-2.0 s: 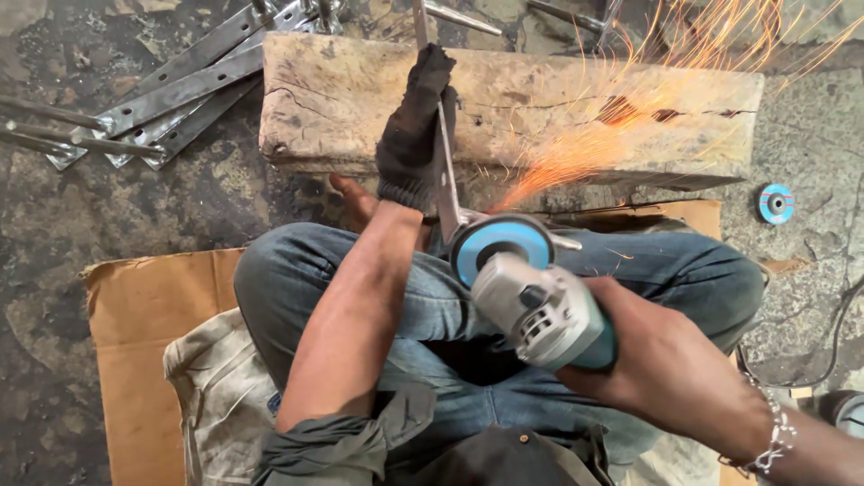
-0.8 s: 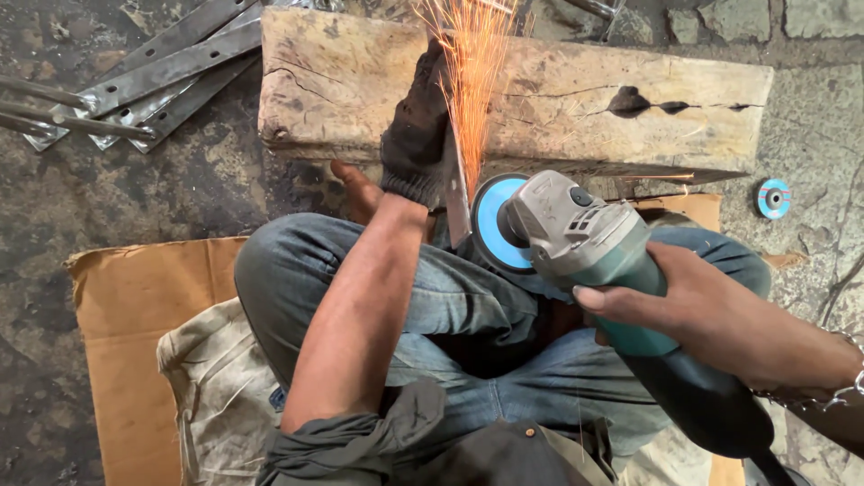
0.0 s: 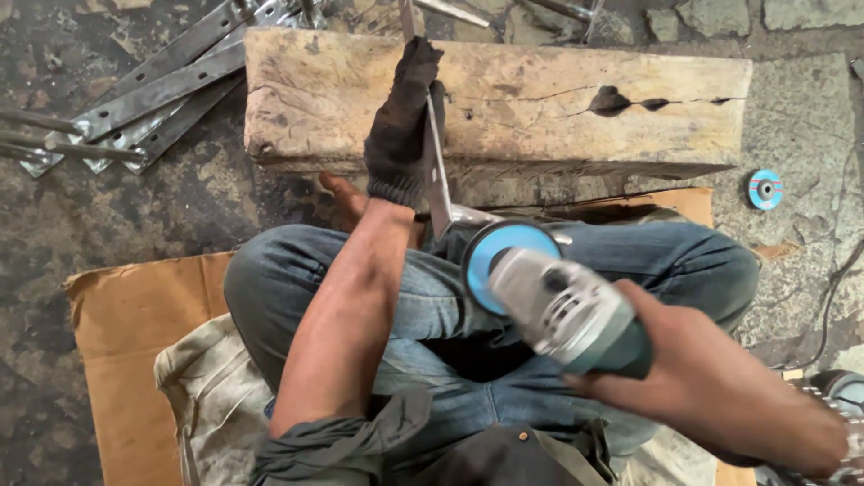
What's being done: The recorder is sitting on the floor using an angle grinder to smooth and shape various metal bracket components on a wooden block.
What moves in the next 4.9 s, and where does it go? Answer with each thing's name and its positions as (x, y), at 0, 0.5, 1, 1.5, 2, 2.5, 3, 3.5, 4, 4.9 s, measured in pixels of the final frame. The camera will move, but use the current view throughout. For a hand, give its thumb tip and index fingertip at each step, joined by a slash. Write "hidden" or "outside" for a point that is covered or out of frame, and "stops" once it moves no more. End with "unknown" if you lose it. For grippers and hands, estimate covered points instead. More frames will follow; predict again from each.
angle grinder with blue disc: (578, 316) (605, 278) (599, 285) (567, 317) (600, 271) (590, 274) (553, 325) (596, 271) (573, 274) (579, 318)
flat steel bracket with two welded pins: (428, 108) (440, 127) (433, 124) (425, 112) (435, 121) (430, 132) (424, 112) (437, 110) (429, 107) (437, 101)
left hand: (438, 89)/(440, 57) (437, 96)/(432, 56) (438, 92)/(439, 50) (433, 91)/(437, 63) (438, 91)/(437, 53) (435, 95)/(434, 54) (427, 84)/(426, 59) (437, 79)/(432, 54) (436, 74)/(430, 47) (445, 71)/(436, 49)
right hand: (573, 385)/(597, 319) (579, 291)/(601, 288) (578, 317)/(580, 289) (564, 385)/(583, 311) (575, 294)/(591, 282) (573, 319)/(571, 280) (556, 381)/(567, 296) (573, 328)/(579, 284) (547, 329)/(583, 248) (575, 372)/(603, 293)

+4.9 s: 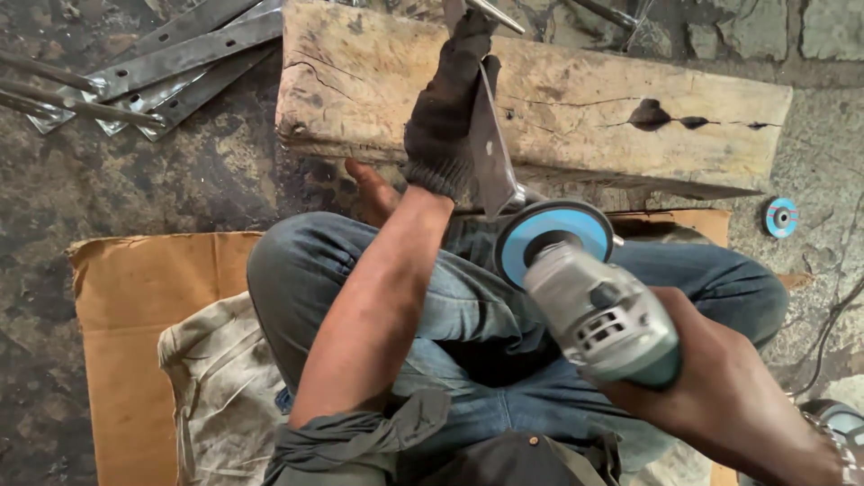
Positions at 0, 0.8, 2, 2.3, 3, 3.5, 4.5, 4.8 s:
angle grinder with blue disc: (607, 327) (650, 275) (682, 280) (674, 260) (669, 279) (597, 296) (556, 307) (607, 317)
flat steel bracket with two welded pins: (482, 94) (481, 103) (497, 86) (481, 72) (479, 90) (482, 102) (494, 100) (495, 102)
left hand: (493, 64)/(489, 40) (487, 76)/(489, 36) (415, 98)/(410, 68) (399, 105)/(393, 81) (497, 71)/(489, 40) (494, 80)/(498, 36) (501, 79)/(496, 31) (507, 77)/(495, 28)
right hand: (601, 381)/(634, 303) (630, 294)/(632, 277) (681, 283)/(648, 283) (671, 261)/(650, 250) (666, 311)/(647, 259) (574, 346)/(584, 302) (539, 353)/(591, 296) (569, 358)/(601, 316)

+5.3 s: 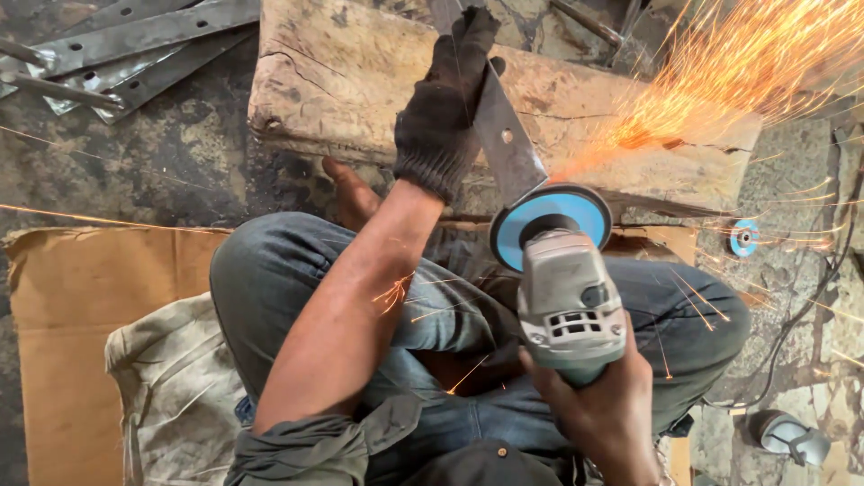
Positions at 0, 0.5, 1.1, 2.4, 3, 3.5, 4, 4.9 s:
angle grinder with blue disc: (570, 317) (632, 370) (747, 369) (695, 330) (711, 334) (706, 329) (679, 325) (663, 290)
flat steel bracket with two welded pins: (489, 97) (497, 93) (434, 101) (405, 143) (418, 158) (376, 97) (438, 133) (449, 142)
left hand: (496, 68)/(488, 12) (494, 59)/(516, 3) (437, 29)/outside (425, 144)/(432, 132) (437, 158)/(448, 143) (389, 96)/(389, 78) (451, 133)/(451, 113) (461, 138)/(457, 126)
right hand: (530, 357)/(572, 320) (587, 410)/(613, 354) (702, 412)/(688, 356) (675, 371)/(660, 307) (691, 377)/(668, 314) (687, 364)/(668, 306) (672, 370)/(662, 312) (661, 349)/(639, 300)

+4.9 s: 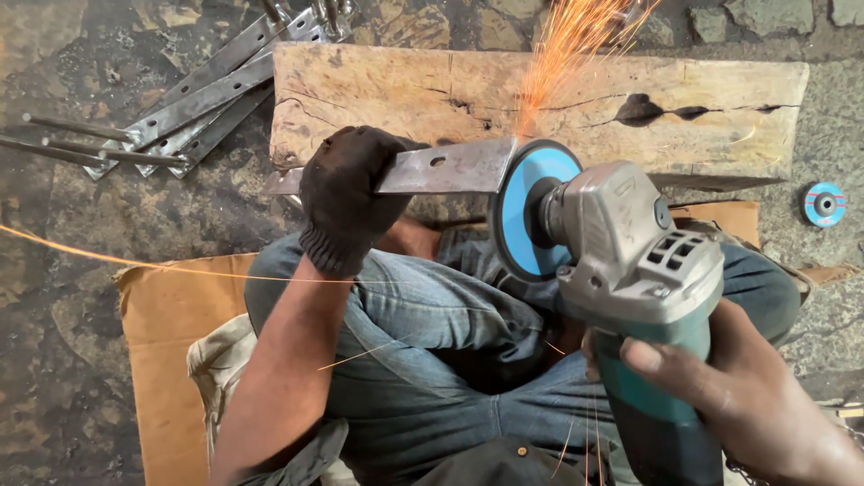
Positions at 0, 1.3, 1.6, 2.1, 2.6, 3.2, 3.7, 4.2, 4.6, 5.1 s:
angle grinder with blue disc: (641, 290) (667, 291) (665, 301) (609, 347) (667, 286) (639, 307) (616, 340) (617, 291) (640, 292) (565, 377)
flat steel bracket with two welded pins: (402, 173) (397, 184) (400, 182) (393, 179) (393, 186) (390, 184) (378, 183) (372, 192) (389, 201) (403, 194)
left hand: (415, 167)/(406, 157) (417, 174)/(411, 167) (420, 170)/(407, 166) (410, 170)/(400, 166) (413, 173)/(402, 167) (407, 171)/(406, 166) (386, 170)/(385, 166) (395, 175)/(392, 171) (414, 181)/(399, 178) (408, 180)/(409, 176)
right hand: (634, 352)/(626, 303) (673, 335)/(644, 303) (662, 363)/(652, 305) (596, 418)/(603, 332) (670, 350)/(657, 304) (637, 390)/(624, 309) (616, 418)/(625, 338) (629, 333)/(612, 297) (650, 353)/(624, 316) (582, 454)/(569, 339)

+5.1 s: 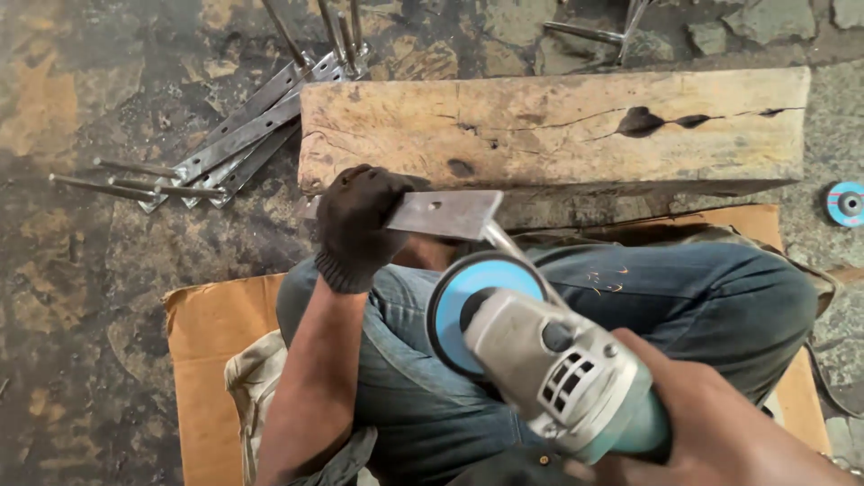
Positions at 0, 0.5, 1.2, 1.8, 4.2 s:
angle grinder with blue disc: (574, 385) (644, 308) (634, 315) (622, 326) (642, 200)
flat steel bracket with two welded pins: (410, 211) (404, 208) (403, 212) (398, 208) (372, 155)
left hand: (415, 198)/(415, 194) (421, 195)/(409, 191) (418, 197)/(406, 191) (413, 194)/(406, 190) (378, 153)/(371, 131)
right hand: (592, 461)/(578, 348) (646, 377)/(635, 325) (631, 386)/(629, 325) (613, 399)/(612, 328) (638, 247)/(609, 206)

